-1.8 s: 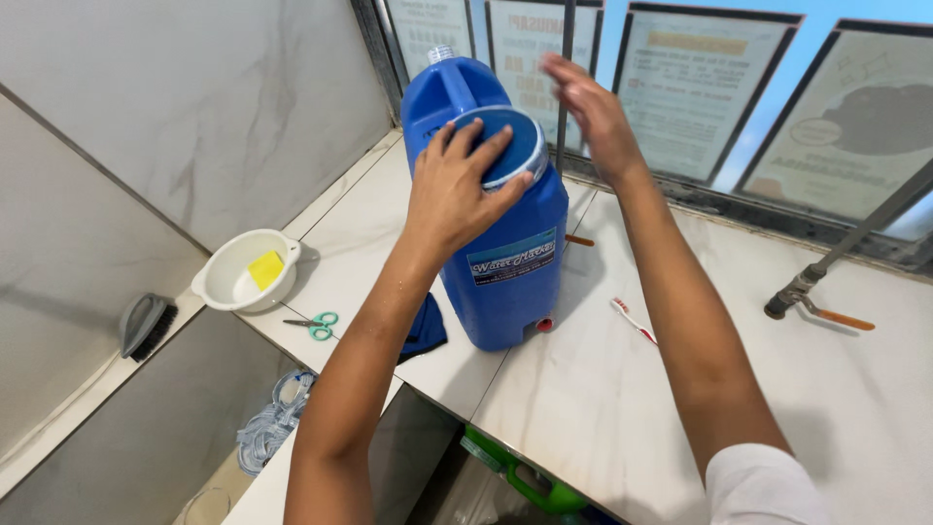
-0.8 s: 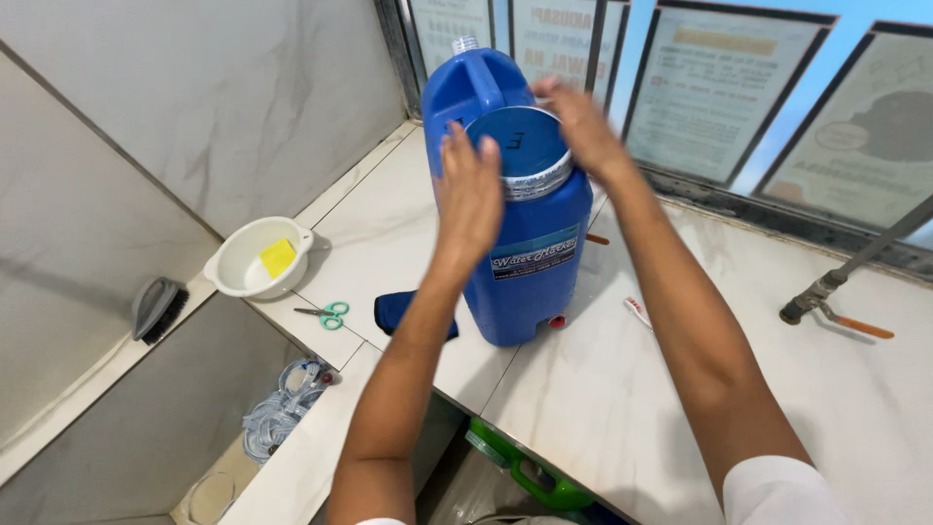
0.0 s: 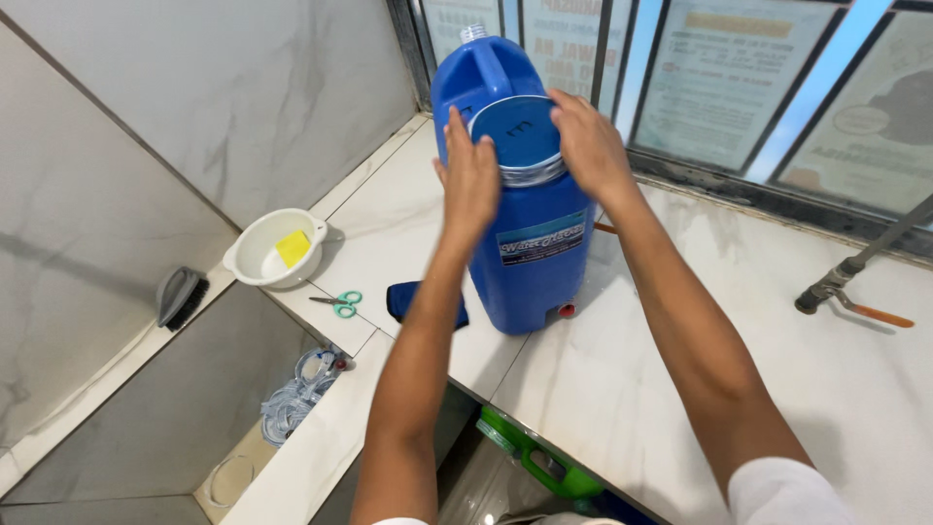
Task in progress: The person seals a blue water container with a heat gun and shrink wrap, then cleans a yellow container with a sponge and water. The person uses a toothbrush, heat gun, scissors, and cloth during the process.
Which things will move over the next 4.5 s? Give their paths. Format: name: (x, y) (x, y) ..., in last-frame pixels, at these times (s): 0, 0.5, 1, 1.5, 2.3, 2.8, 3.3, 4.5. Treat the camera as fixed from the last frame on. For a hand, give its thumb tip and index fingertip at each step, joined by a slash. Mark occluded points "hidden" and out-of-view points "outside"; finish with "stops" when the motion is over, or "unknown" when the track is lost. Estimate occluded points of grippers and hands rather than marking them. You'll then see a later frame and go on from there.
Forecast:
blue water container: (520, 197) (519, 202) (515, 207) (509, 202) (560, 368) outside outside outside
left hand: (486, 126)/(458, 102) (481, 140)/(467, 112) (487, 100)/(501, 68) (506, 89)/(487, 81) (561, 270)/(539, 263) outside outside outside
right hand: (561, 98)/(553, 87) (561, 105)/(541, 95) (591, 289)/(585, 289) (590, 292)/(564, 284) (714, 472)/(662, 454) outside outside outside

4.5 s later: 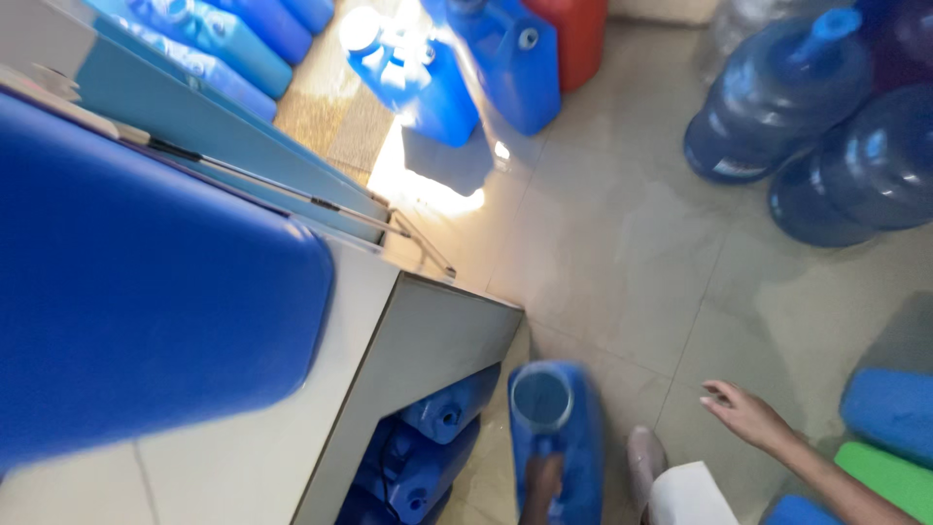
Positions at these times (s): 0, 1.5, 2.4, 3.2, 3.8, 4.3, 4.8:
blue water container: (555, 442) (489, 114) hidden hidden hidden hidden hidden
left hand: (557, 435)/(560, 452) (527, 140)/(507, 143) outside outside outside outside outside
right hand: (682, 399)/(682, 378) (550, 187)/(553, 159) outside outside outside outside outside

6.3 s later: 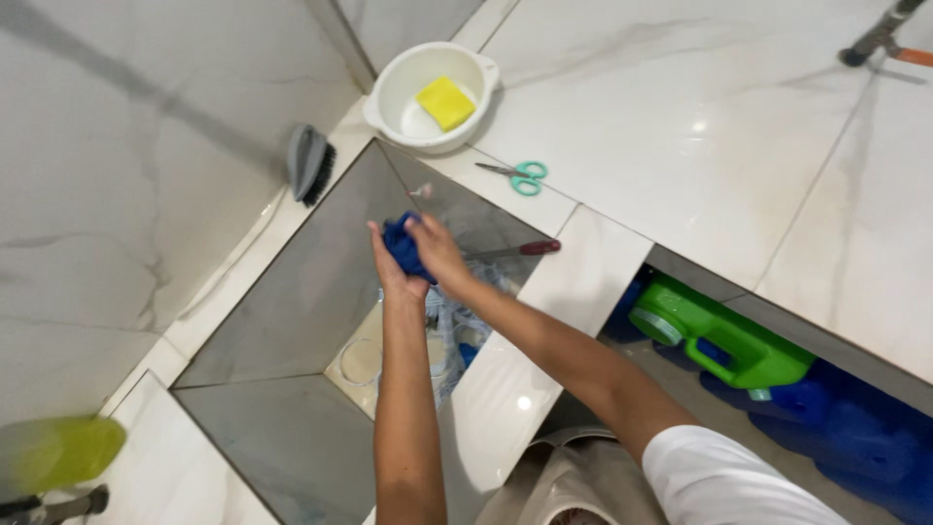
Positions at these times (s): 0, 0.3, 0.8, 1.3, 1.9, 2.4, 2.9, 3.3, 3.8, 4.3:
dark blue cloth: (407, 246) (378, 268) (360, 271) outside outside (813, 130) (589, 55) (595, 140) (537, 173) (406, 296)
left hand: (373, 224)/(398, 217) (371, 246)/(392, 240) (380, 261)/(397, 258) (815, 240)/(790, 229) outside (741, 221)/(766, 197) (632, 131)/(623, 110) (633, 211)/(629, 191) (477, 202)/(487, 178) (360, 274)/(390, 277)
right hand: (403, 212)/(393, 213) (361, 279)/(376, 271) (339, 253)/(363, 271) outside outside (761, 117)/(798, 88) (545, 60)/(534, 37) (556, 164)/(543, 132) (545, 149)/(540, 142) (361, 301)/(378, 308)

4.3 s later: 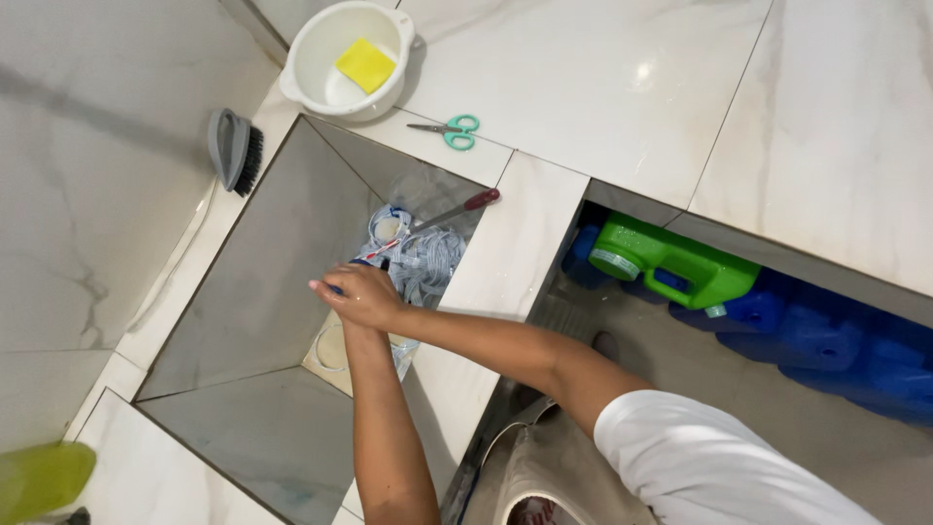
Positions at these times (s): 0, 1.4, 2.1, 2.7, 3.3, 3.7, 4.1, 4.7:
dark blue cloth: (354, 271) (821, 233) (650, 131) (464, 119) (388, 151) (451, 162) (457, 164) (464, 157)
red and white toothbrush: (382, 246) (382, 246) (382, 246) (382, 246) (382, 246) (382, 246) (388, 260) (399, 191)
green-handled scissors: (449, 131) (449, 131) (449, 131) (440, 166) (482, 98) (497, 100) stops
left hand: (310, 260)/(341, 258) (744, 301)/(743, 292) (520, 147)/(487, 149) (465, 170)/(435, 174) (480, 105)/(466, 104) (381, 264)/(377, 256) (381, 255)/(380, 256) (395, 213)/(395, 197)
right hand: (311, 285)/(332, 290) (792, 204)/(842, 181) (614, 124)/(656, 98) (455, 138)/(434, 108) (417, 183)/(387, 171) (454, 188)/(423, 161) (453, 186)/(421, 159) (474, 174)/(446, 147)

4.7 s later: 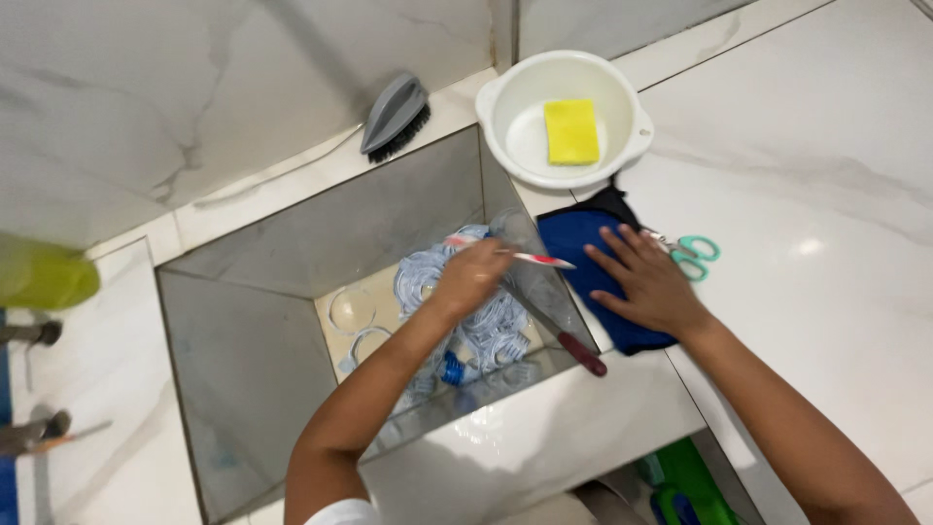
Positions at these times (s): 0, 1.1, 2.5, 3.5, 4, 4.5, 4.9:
white plastic basin: (564, 120) (200, 256) (53, 295) (53, 295) (53, 295) (53, 295) (164, 283)
yellow sponge: (571, 131) (209, 259) (84, 290) (84, 290) (84, 290) (84, 290) (195, 285)
clear bottle of yellow soap: (44, 274) outside (13, 442) (19, 437) (28, 433) outside outside
left hand: (498, 266)/(510, 253) (41, 210)/outside (77, 395)/outside (70, 398)/(0, 347) (78, 392)/(5, 341) (14, 346)/outside (27, 215)/outside
right hand: (598, 293)/(593, 247) (283, 288)/(273, 287) (15, 224)/(47, 234) (15, 200)/(51, 213) (31, 199)/(60, 209) (43, 269)/(67, 253) (259, 310)/(250, 308)

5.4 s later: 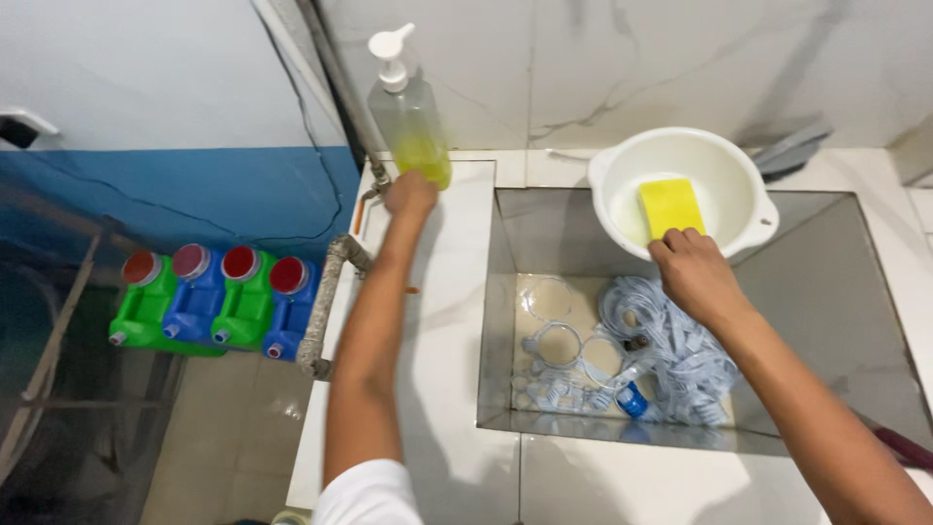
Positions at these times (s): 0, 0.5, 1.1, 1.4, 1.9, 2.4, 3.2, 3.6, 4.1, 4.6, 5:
white plastic basin: (681, 194) (693, 194) (690, 176) (683, 190) (670, 196) (657, 204) (638, 224) (626, 223) (649, 190) (635, 214) (620, 226)
yellow sponge: (671, 209) (683, 205) (681, 187) (675, 197) (663, 207) (648, 221) (643, 244) (622, 236) (651, 202) (631, 228) (612, 242)
left hand: (433, 173)/(415, 165) (384, 185)/(366, 197) (379, 178)/(352, 187) (362, 171)/(344, 182) (616, 223)/(614, 238) (612, 224)/(621, 227) (581, 244)/(586, 254) (568, 238)/(572, 248) (591, 194)/(601, 204) (576, 224)/(580, 236) (560, 242)/(566, 253)
right hand: (669, 266)/(659, 258) (668, 252)/(658, 246) (660, 231)/(650, 223) (651, 245)/(644, 237) (637, 258)/(630, 244) (624, 162)/(618, 177) (627, 149)/(612, 153) (625, 145)/(614, 159) (623, 137)/(614, 149) (618, 133)/(618, 143) (672, 174)/(687, 155)

